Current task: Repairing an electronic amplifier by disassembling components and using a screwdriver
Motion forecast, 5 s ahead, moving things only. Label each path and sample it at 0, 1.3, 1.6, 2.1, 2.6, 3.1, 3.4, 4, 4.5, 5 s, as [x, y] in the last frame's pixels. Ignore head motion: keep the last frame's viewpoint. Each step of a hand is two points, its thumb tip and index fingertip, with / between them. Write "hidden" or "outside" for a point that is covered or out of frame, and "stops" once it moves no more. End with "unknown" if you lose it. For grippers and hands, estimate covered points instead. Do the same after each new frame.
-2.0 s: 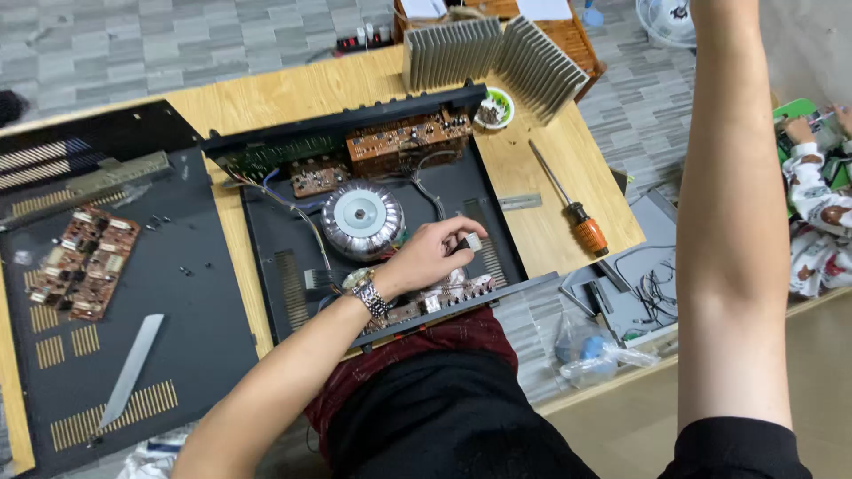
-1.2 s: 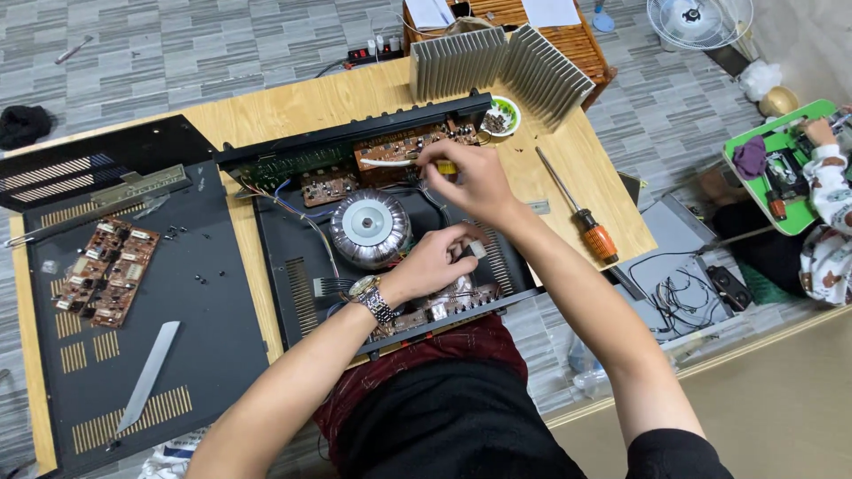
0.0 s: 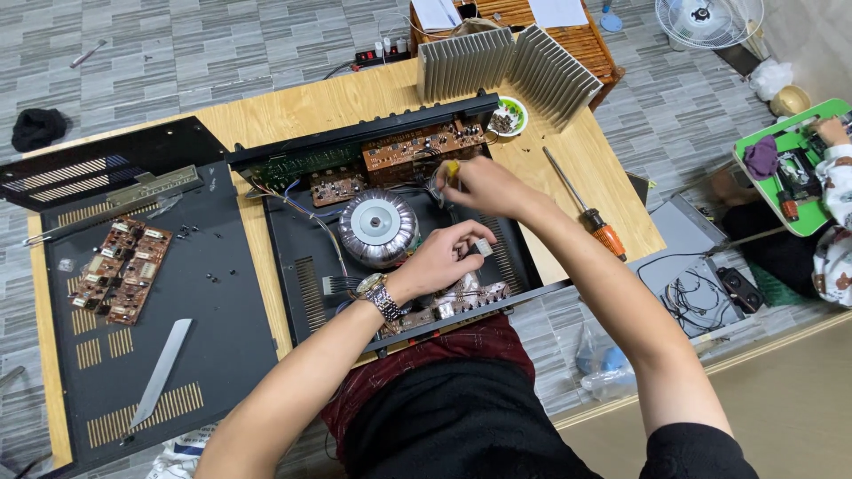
small white-handled brush with yellow bristles: [443, 182] [498, 234] [483, 234] [492, 219] [489, 226] [482, 240] stops
black ribbon cable with white connector: [479, 247] [474, 249] [474, 255] [473, 255] [473, 262] [472, 262] [470, 264] [478, 253] [470, 252] [469, 241]
left hand: [479, 259]/[493, 243] [497, 250]/[480, 267] [498, 252]/[473, 279] [498, 260]/[473, 282] [501, 270]/[474, 291] [501, 262]/[478, 289] [497, 272]/[481, 289] [481, 239]/[478, 259] [472, 226]/[473, 247] [481, 234]/[476, 242]
right hand: [442, 193]/[447, 189] [499, 250]/[493, 230] [489, 261]/[476, 226] [478, 229]/[482, 221] [477, 231]/[481, 227] [476, 264]/[477, 244] [480, 274]/[476, 242] [498, 269]/[475, 223] [491, 254]/[480, 241] [507, 270]/[476, 227]

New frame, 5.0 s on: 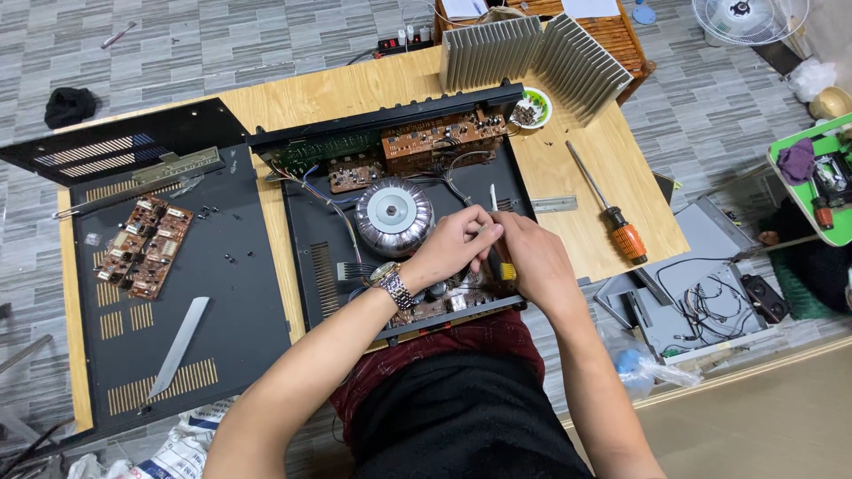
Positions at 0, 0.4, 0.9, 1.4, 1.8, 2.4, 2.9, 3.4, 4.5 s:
small white-handled brush with yellow bristles: [501, 233] [502, 234] [506, 248] [504, 266] [511, 239] [507, 236] [504, 243] [506, 253] [550, 236]
black ribbon cable with white connector: [486, 236] [479, 235] [473, 233] [472, 231] [478, 242] [466, 247] [467, 247] [471, 246] [478, 241]
left hand: [499, 229]/[493, 237] [502, 238]/[485, 233] [502, 236]/[496, 234] [497, 231]/[491, 226] [483, 214]/[487, 217] [475, 205]/[483, 210] [467, 202]/[483, 217] [475, 206]/[487, 222] [500, 246]/[478, 247]
right hand: [524, 267]/[493, 221] [521, 265]/[492, 220] [512, 250]/[496, 236] [515, 254]/[495, 243] [511, 237]/[498, 226] [510, 230]/[518, 246] [502, 237]/[516, 255] [489, 247]/[504, 256] [503, 229]/[514, 234]

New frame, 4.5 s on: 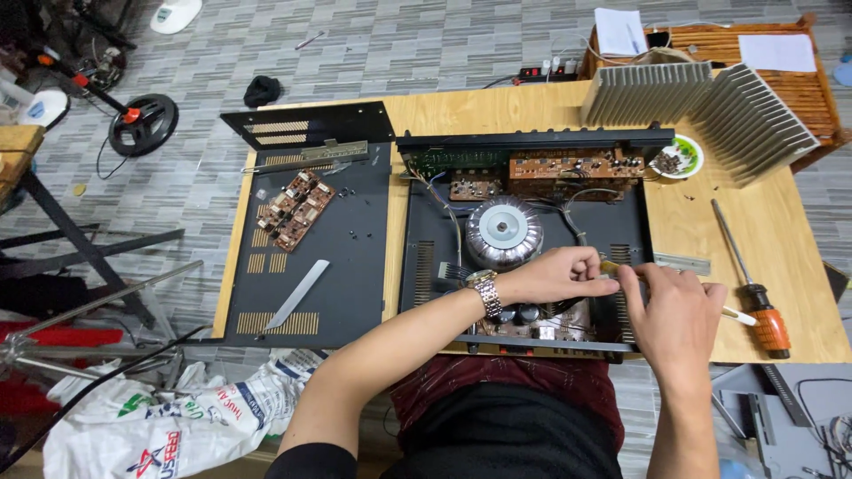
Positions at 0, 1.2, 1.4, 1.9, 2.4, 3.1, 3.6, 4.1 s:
small white-handled brush with yellow bristles: [676, 293] [684, 297] [692, 299] [672, 288] [682, 300] [658, 292] [671, 296] [667, 294]
black ribbon cable with white connector: [592, 275] hidden hidden [590, 307] [590, 299] [591, 289] stops
left hand: [616, 286]/[590, 282] [609, 271]/[606, 277] [616, 278]/[618, 281] [604, 283]/[600, 326] [599, 279]/[589, 321] [607, 272]/[591, 310] [602, 278]/[591, 313] [599, 275]/[592, 310]
right hand: [622, 271]/[632, 280] [604, 285]/[625, 285] [613, 289]/[627, 285] [633, 286]/[655, 286] [621, 285]/[633, 288] [610, 284]/[623, 268] [611, 285]/[634, 281] [609, 285]/[629, 279]

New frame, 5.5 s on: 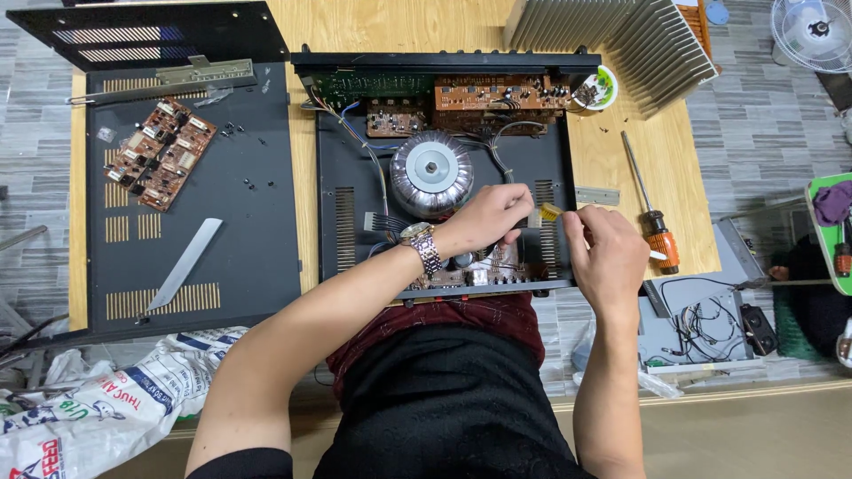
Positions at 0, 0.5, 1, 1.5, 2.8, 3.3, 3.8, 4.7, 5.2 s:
left hand: [532, 211]/[524, 227] [525, 204]/[523, 222] [526, 206]/[521, 223] [529, 208]/[523, 225] [524, 232]/[532, 223] [527, 232]/[531, 225] [522, 233]/[528, 220] [528, 209]/[534, 226] [539, 209]/[537, 227]
right hand: [569, 212]/[574, 230] [580, 210]/[580, 232] [579, 211]/[580, 236] [574, 215]/[579, 244] [571, 213]/[573, 216] [572, 213]/[572, 214] [566, 214]/[572, 216] [548, 231]/[558, 237] [551, 226]/[562, 231]

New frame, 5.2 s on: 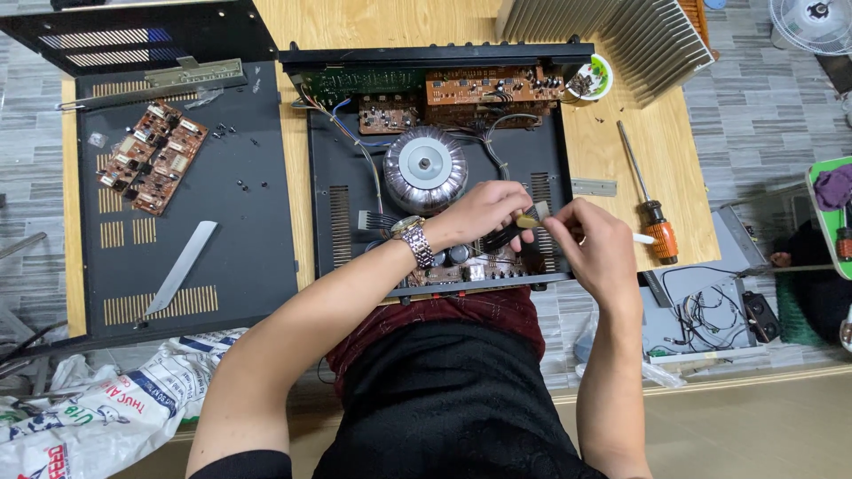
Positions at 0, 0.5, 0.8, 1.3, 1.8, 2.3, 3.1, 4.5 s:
small white-handled brush with yellow bristles: [584, 230] [588, 237] [590, 238] [618, 213] [626, 170] [627, 188] [634, 216] [634, 216]
finned aluminium heatsink: [655, 47] [655, 47] [655, 47] [655, 47] [655, 47] [655, 47] [653, 43] [426, 115]
black ribbon cable with white connector: [535, 213] [530, 218] [529, 215] [538, 221] [532, 226] [538, 222] [542, 224] [536, 230]
left hand: [533, 201]/[532, 219] [542, 228]/[524, 226] [542, 225]/[520, 224] [527, 238]/[527, 224] [528, 249]/[513, 240] [531, 243]/[516, 231] [535, 244]/[516, 236] [527, 294]/[514, 272]
right hand: [546, 218]/[557, 223] [569, 207]/[570, 211] [557, 217]/[558, 220] [612, 208]/[610, 197] [612, 179]/[635, 144] [626, 180]/[639, 158] [653, 40]/[712, 16] [461, 136]/[443, 68]

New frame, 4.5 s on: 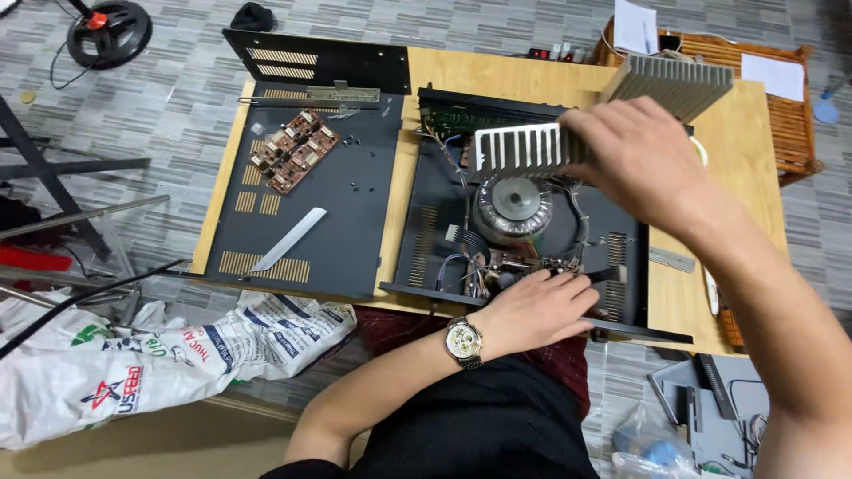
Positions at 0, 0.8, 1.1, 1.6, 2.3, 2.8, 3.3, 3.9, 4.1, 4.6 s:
finned aluminium heatsink: [539, 150] [636, 199] [642, 200] [656, 216] [701, 227] [665, 253] [654, 260] [666, 251] stops
left hand: [595, 328]/[585, 305] [585, 321]/[569, 301] [585, 323]/[571, 299] [584, 319]/[574, 298] [585, 320]/[570, 301] [586, 318]/[568, 300] [582, 321]/[575, 295] [533, 325]/[527, 299] [514, 323]/[504, 300] [516, 324]/[501, 305]
right hand: [566, 172]/[566, 115] [659, 220]/[681, 177] [668, 224]/[686, 181] [681, 235]/[683, 194] [751, 246]/[695, 221] [698, 262]/[650, 248] [696, 265]/[655, 255] [720, 332]/[734, 302] [628, 345]/[678, 313] [621, 336]/[663, 313]

